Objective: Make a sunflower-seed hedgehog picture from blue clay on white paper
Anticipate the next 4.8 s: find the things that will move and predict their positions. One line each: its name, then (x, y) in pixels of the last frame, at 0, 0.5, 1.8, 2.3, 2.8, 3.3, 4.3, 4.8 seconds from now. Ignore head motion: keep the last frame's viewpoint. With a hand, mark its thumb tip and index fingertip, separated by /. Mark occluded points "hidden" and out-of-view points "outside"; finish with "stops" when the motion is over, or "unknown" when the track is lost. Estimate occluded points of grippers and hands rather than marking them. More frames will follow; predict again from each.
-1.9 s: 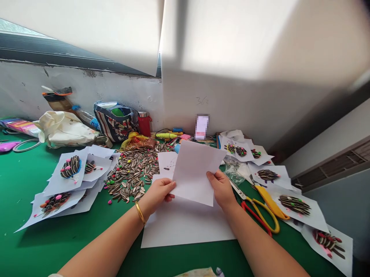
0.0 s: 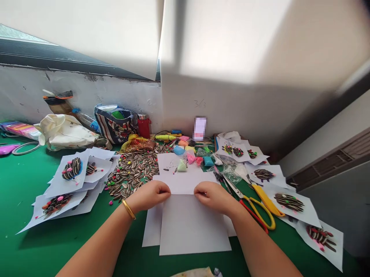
white paper sheet: (193, 224) (184, 229) (200, 171) (179, 169) (168, 162) (164, 160) (164, 161) (174, 164)
red and yellow handled scissors: (246, 202) (246, 202) (246, 202) (245, 200) (250, 214) (213, 233) (214, 236) (216, 230)
left hand: (168, 195)/(169, 200) (179, 197)/(180, 202) (190, 186)/(192, 178) (176, 176)/(176, 170) (166, 172)/(167, 167) (163, 171)/(166, 165) (164, 171)/(166, 165) (170, 175)/(171, 167)
right hand: (200, 195)/(197, 200) (195, 199)/(192, 202) (223, 184)/(215, 180) (255, 215)/(248, 199) (249, 224)/(246, 206) (227, 246)/(204, 227) (229, 246)/(200, 230) (231, 235)/(202, 223)

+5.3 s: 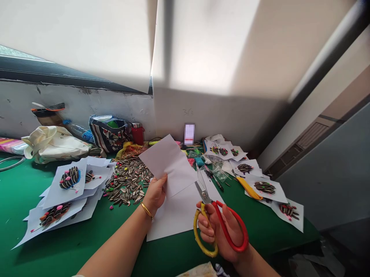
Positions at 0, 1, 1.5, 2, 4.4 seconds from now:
white paper sheet: (168, 165) (177, 171) (177, 171) (178, 173) (193, 187)
red and yellow handled scissors: (210, 206) (212, 205) (212, 205) (213, 204) (219, 200)
left hand: (168, 174)/(166, 167) (175, 179)/(175, 173) (174, 179)/(174, 174) (176, 181)/(177, 177) (187, 192)/(188, 190)
right hand: (222, 203)/(200, 206) (225, 200)/(202, 205) (223, 200)/(203, 204) (226, 200)/(203, 204) (228, 192)/(204, 192)

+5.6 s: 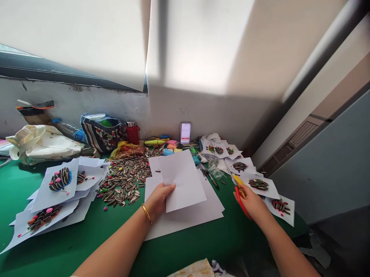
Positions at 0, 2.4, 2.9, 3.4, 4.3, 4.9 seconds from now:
white paper sheet: (182, 180) (189, 189) (188, 192) (185, 199) (183, 197) (175, 173)
red and yellow handled scissors: (239, 191) (231, 189) stops
left hand: (178, 186)/(179, 183) (176, 187)/(180, 185) (176, 186)/(176, 187) (174, 182)/(175, 184) (172, 182)/(174, 181) (160, 170)/(157, 173)

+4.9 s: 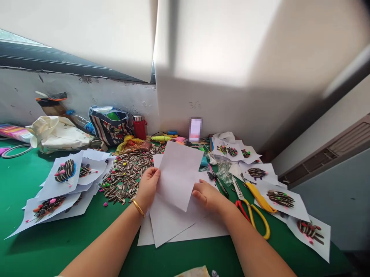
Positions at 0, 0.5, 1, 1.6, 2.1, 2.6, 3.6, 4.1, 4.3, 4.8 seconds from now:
white paper sheet: (179, 175) (188, 178) (181, 182) (184, 185) (184, 173) (186, 182) (189, 190) (189, 190) (189, 191) (189, 194)
left hand: (162, 170)/(160, 172) (172, 177)/(170, 175) (170, 176)/(174, 174) (177, 189)/(180, 180) (170, 179)/(178, 177) (178, 183)/(179, 181) (179, 185)/(179, 188) (179, 185)/(179, 189) stops
right hand: (193, 192)/(188, 196) (198, 178)/(194, 176) (195, 187)/(192, 176) (195, 188)/(194, 183) (198, 179)/(194, 176) (208, 172)/(203, 167) (197, 181)/(198, 183) (197, 181)/(198, 183) (196, 181)/(198, 183) (196, 186)/(196, 187)

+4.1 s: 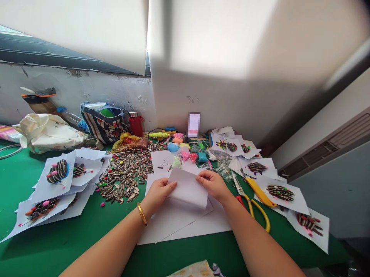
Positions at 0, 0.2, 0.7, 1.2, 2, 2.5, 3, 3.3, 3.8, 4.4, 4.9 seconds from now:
white paper sheet: (188, 188) (188, 188) (188, 191) (189, 195) (188, 183) (186, 186) (185, 189) (184, 190) (186, 181) (190, 176) (183, 177)
left hand: (178, 183)/(178, 187) (178, 182)/(178, 187) (180, 184)/(178, 189) (179, 182)/(177, 187) (180, 185)/(177, 185) (174, 179)/(173, 182) (169, 174)/(171, 175) (167, 173)/(170, 176) (179, 182)/(178, 189) (178, 181)/(175, 188) (168, 174)/(170, 174)
right hand: (196, 178)/(197, 180) (196, 178)/(197, 180) (195, 183)/(196, 184) (194, 186)/(194, 190) (193, 177)/(190, 178) (190, 181)/(189, 182) (189, 182)/(188, 183) (189, 183)/(187, 185) (193, 177)/(190, 178) (198, 174)/(194, 174) (192, 179)/(189, 176)

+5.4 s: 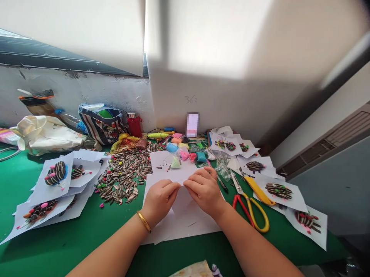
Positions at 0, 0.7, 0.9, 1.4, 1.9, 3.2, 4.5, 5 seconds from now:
white paper sheet: (182, 198) (181, 199) (184, 189) (182, 181) (189, 180) (182, 186) (167, 174) (161, 169)
red and yellow handled scissors: (242, 195) (242, 195) (242, 195) (242, 195) (242, 195) (242, 195) (255, 196) (210, 224)
left hand: (178, 188)/(183, 187) (177, 188)/(181, 187) (173, 184)/(176, 184) (169, 176)/(169, 177) (168, 175)/(169, 177) (173, 182)/(174, 177) (169, 178)/(171, 172) (161, 173)/(162, 167)
right hand: (188, 185)/(183, 185) (187, 187)/(180, 187) (196, 179)/(190, 179) (195, 179)/(196, 163) (204, 169)/(201, 170) (203, 190)/(203, 174) (252, 205)/(253, 189) (215, 253)/(199, 214)

